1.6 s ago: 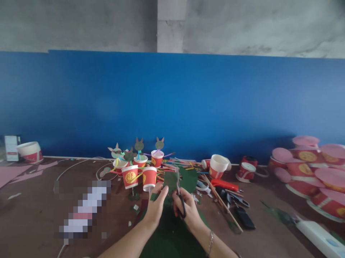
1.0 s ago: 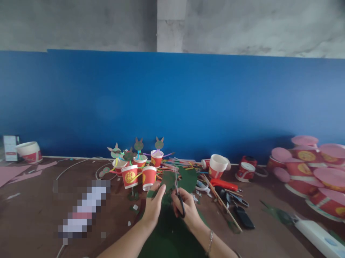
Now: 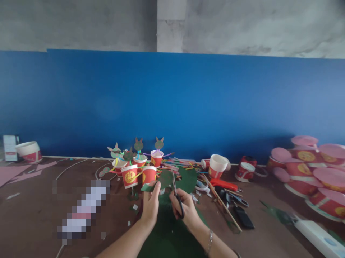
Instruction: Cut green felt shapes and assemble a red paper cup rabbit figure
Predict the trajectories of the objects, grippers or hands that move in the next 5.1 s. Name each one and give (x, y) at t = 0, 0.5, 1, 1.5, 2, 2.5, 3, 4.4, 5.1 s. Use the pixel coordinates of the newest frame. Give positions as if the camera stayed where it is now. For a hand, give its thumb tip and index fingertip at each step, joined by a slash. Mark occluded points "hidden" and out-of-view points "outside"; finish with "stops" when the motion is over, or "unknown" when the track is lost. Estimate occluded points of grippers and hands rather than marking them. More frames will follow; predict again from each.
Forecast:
left hand: (159, 183)/(157, 183) (166, 185)/(166, 183) (166, 186)/(165, 181) (165, 185)/(162, 178) (162, 183)/(161, 184) (163, 184)/(160, 194) (162, 183)/(160, 193) stops

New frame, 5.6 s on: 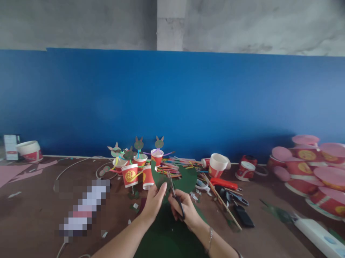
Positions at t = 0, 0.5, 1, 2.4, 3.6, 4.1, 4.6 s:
left hand: (166, 183)/(163, 195) (165, 182)/(163, 192) (164, 182)/(161, 193) (169, 185)/(169, 184) (165, 183)/(163, 186) stops
right hand: (167, 197)/(170, 201) (167, 197)/(171, 202) (167, 197)/(170, 202) (172, 191)/(173, 193) (165, 201)/(168, 203) stops

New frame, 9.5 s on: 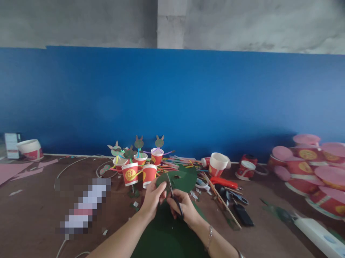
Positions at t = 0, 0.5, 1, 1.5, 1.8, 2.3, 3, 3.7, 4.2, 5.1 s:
right hand: (166, 199)/(168, 202) (165, 199)/(169, 202) (165, 199)/(169, 203) (164, 199)/(169, 203) (165, 199)/(167, 201) (166, 197)/(169, 201) (166, 198)/(169, 202) (165, 198)/(167, 201) (167, 196)/(174, 182) (166, 196)/(171, 185)

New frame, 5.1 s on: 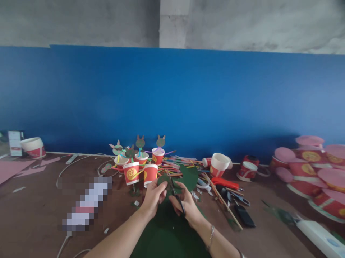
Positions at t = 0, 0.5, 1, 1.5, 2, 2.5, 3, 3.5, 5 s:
black-handled scissors: (176, 196) (176, 196) (176, 196) (177, 196) (177, 196) (177, 195) (178, 196) (177, 195) (185, 188)
small green felt piece: (164, 181) (164, 181) (164, 180) (165, 180) (165, 181) (165, 180) (166, 181) (165, 180) (173, 187)
right hand: (168, 196)/(172, 185) (168, 196)/(172, 186) (167, 197)/(172, 186) (166, 199)/(171, 187) (168, 197)/(172, 185) (167, 197)/(171, 186) (168, 196)/(172, 187) (167, 197)/(171, 187) (176, 189)/(179, 184)

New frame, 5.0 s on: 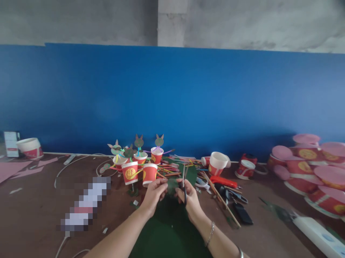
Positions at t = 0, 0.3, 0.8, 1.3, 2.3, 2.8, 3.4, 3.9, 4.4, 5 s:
black-handled scissors: (184, 186) (185, 186) (183, 185) (187, 199) (188, 209) (188, 209) (188, 209) hidden hidden hidden
small green felt piece: (171, 186) (173, 184) (168, 180) (175, 191) (179, 214) (171, 199) (174, 201) (171, 198) (171, 207) (171, 208)
white marker with red end: hidden hidden hidden hidden hidden (182, 165) (186, 189) (188, 198) (193, 198) (200, 199)
left hand: (169, 184)/(167, 185) (172, 187)/(170, 189) (166, 180)/(166, 183) (172, 192)/(174, 192) (173, 209)/(172, 212) (165, 194)/(168, 195) (171, 196)/(176, 197) (172, 199)/(173, 193) (176, 214)/(177, 206) (177, 220)/(175, 207)
right hand: (175, 187)/(178, 183) (175, 187)/(178, 183) (175, 185)/(184, 184) (195, 213)/(195, 204) (164, 182)/(163, 179) (182, 153)/(176, 155) (183, 187)/(179, 188) (184, 191)/(180, 196) (183, 191)/(184, 200) (188, 188)/(189, 196)

